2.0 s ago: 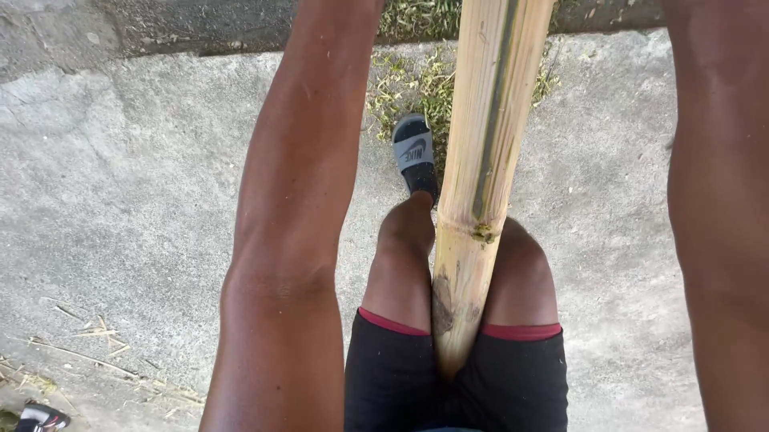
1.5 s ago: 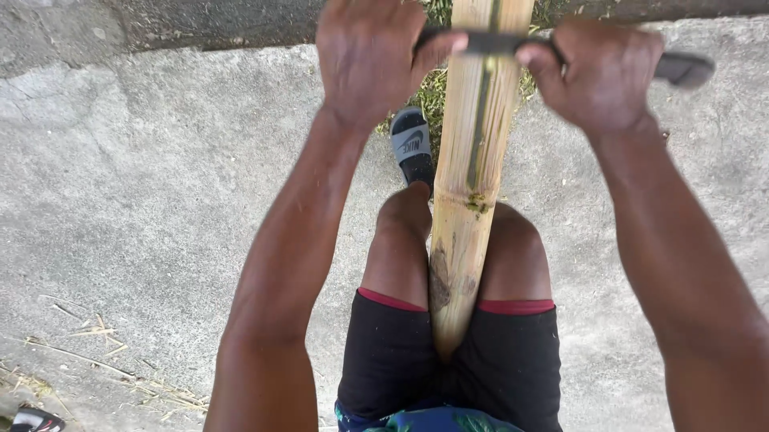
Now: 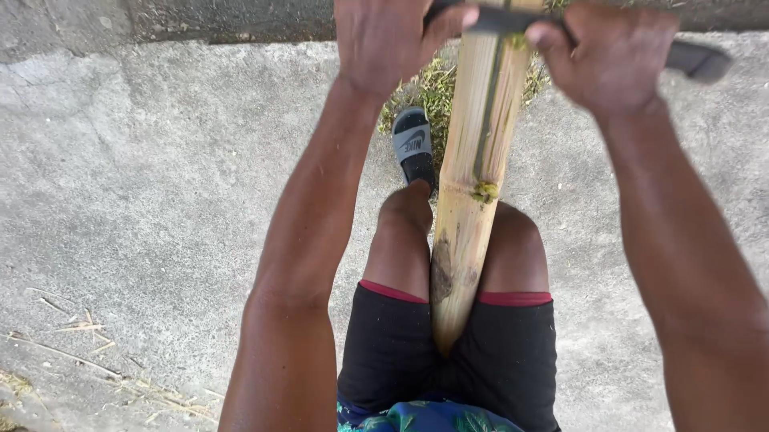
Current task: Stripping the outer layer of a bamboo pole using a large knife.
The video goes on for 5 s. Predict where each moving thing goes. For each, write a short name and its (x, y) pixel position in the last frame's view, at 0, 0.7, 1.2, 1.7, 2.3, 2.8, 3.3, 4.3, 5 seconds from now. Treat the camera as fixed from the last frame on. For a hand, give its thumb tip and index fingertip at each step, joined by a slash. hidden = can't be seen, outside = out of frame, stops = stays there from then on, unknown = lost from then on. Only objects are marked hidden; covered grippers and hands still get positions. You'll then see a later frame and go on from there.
large dark knife: (529, 24) hidden hidden (532, 33) (548, 27) outside outside (531, 103) (503, 145)
bamboo pole: (476, 156) (476, 156) (476, 156) (476, 156) (476, 156) (476, 156) (476, 156) (476, 156) (476, 122)

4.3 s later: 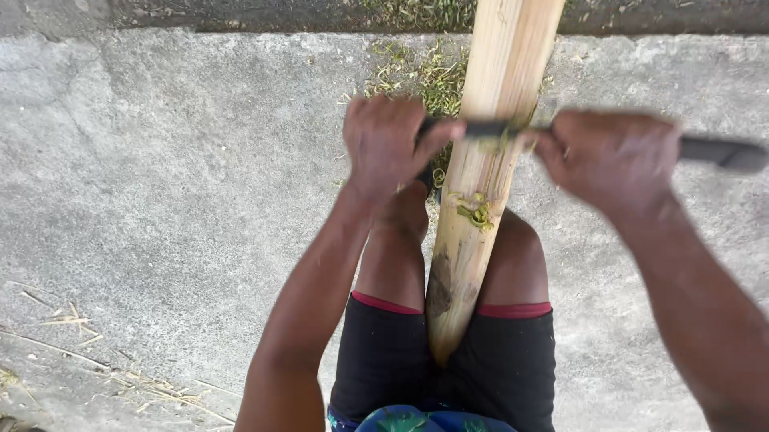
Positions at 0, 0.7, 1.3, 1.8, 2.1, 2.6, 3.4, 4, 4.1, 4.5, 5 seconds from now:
large dark knife: (547, 136) (512, 171) (520, 165) (519, 226) (514, 180) (502, 151) (498, 133) (500, 94) (506, 93) (502, 125) (506, 124)
bamboo pole: (484, 162) (484, 144) (485, 163) (491, 164) (498, 156) (469, 152) (457, 143) (455, 150) stops
left hand: (465, 136)/(416, 138) (499, 255)/(435, 216) (495, 277)/(440, 232) (486, 286)/(433, 244) (490, 287)/(438, 243) (470, 268)/(412, 231) (473, 253)/(413, 220) stops
right hand: (527, 140)/(578, 162) (505, 168)/(536, 171) (522, 163)/(559, 181) (511, 226)/(544, 223) (525, 173)/(553, 184) (507, 150)/(534, 157) (489, 146)/(526, 155) (504, 112)/(513, 113) (504, 103)/(510, 103) (483, 131)/(522, 136) (490, 130)/(523, 136)

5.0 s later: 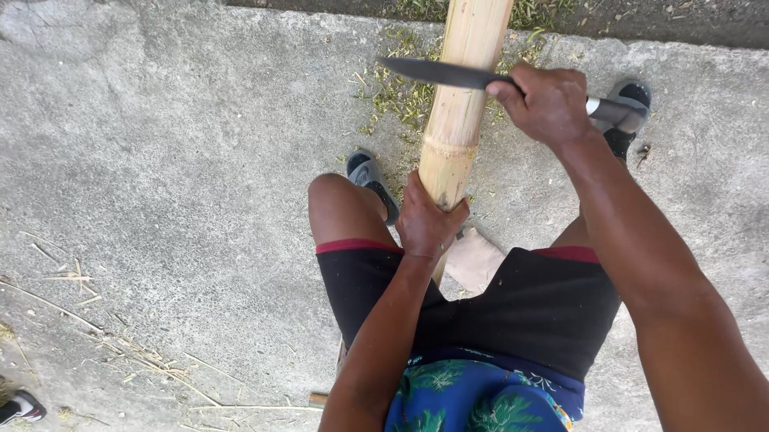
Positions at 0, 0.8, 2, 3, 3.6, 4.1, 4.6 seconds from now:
large dark knife: (505, 83) (506, 79) (486, 131) (484, 139) (486, 143) (497, 112) (495, 125)
right hand: (491, 86)/(519, 96) (488, 82)/(519, 94) (475, 141)/(488, 137) (469, 140)/(490, 143) (465, 141)/(489, 143) (480, 117)/(500, 129) (487, 129)/(497, 137)

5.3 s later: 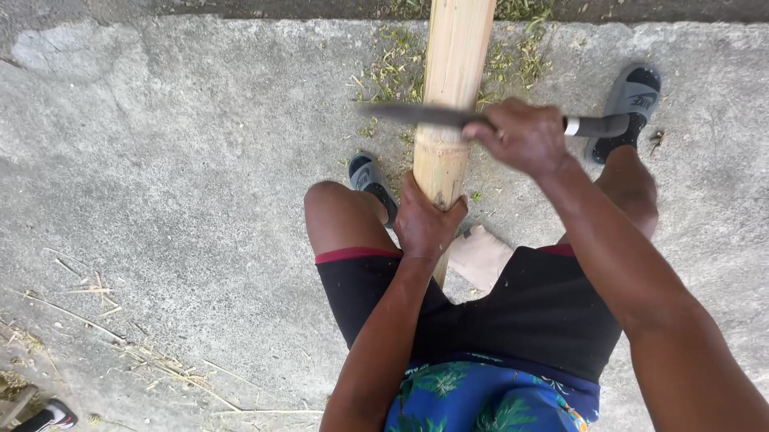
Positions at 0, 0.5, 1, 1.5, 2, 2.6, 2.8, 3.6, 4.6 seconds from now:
large dark knife: (488, 121) (508, 55) (493, 89) (527, 14) (519, 33) (523, 100) (539, 76) (698, 22) (693, 47)
right hand: (473, 118)/(494, 121) (500, 63)/(522, 78) (495, 98)/(507, 109) (523, 13)/(526, 25) (526, 21)/(537, 38) (485, 115)/(519, 102) (499, 99)/(533, 86) outside outside/(591, 11)

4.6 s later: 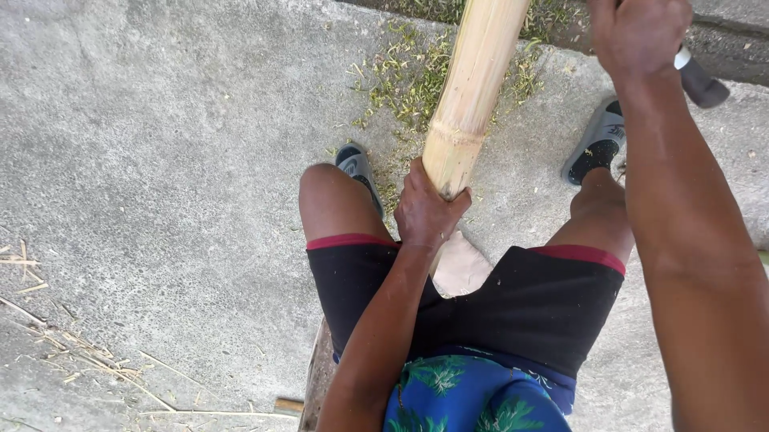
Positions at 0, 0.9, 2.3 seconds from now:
large dark knife: (685, 62) (576, 48) hidden
right hand: (586, 4)/(597, 22) (548, 45)/(582, 52) unknown

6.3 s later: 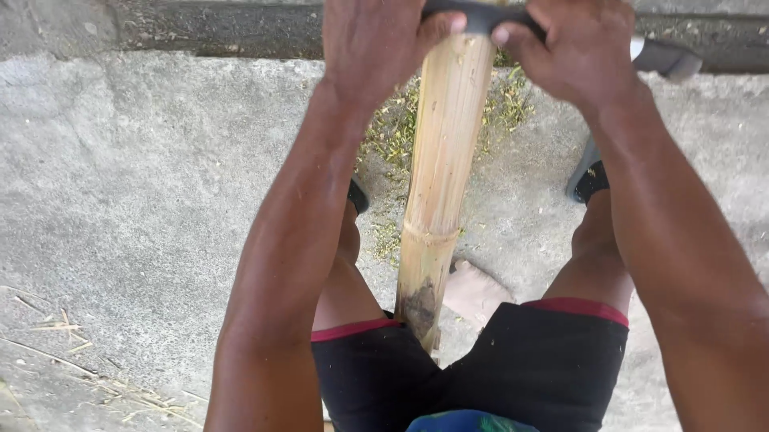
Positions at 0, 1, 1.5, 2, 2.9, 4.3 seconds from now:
large dark knife: (517, 20) (496, 25) (503, 19) (509, 12) (556, 179) (506, 154)
bamboo pole: (440, 174) (440, 174) (440, 174) (440, 174) (429, 153) (433, 201)
left hand: (467, 30)/(426, 4) (452, 35)/(415, 19) unknown
right hand: (509, 32)/(528, 21) (487, 34)/(508, 50) unknown

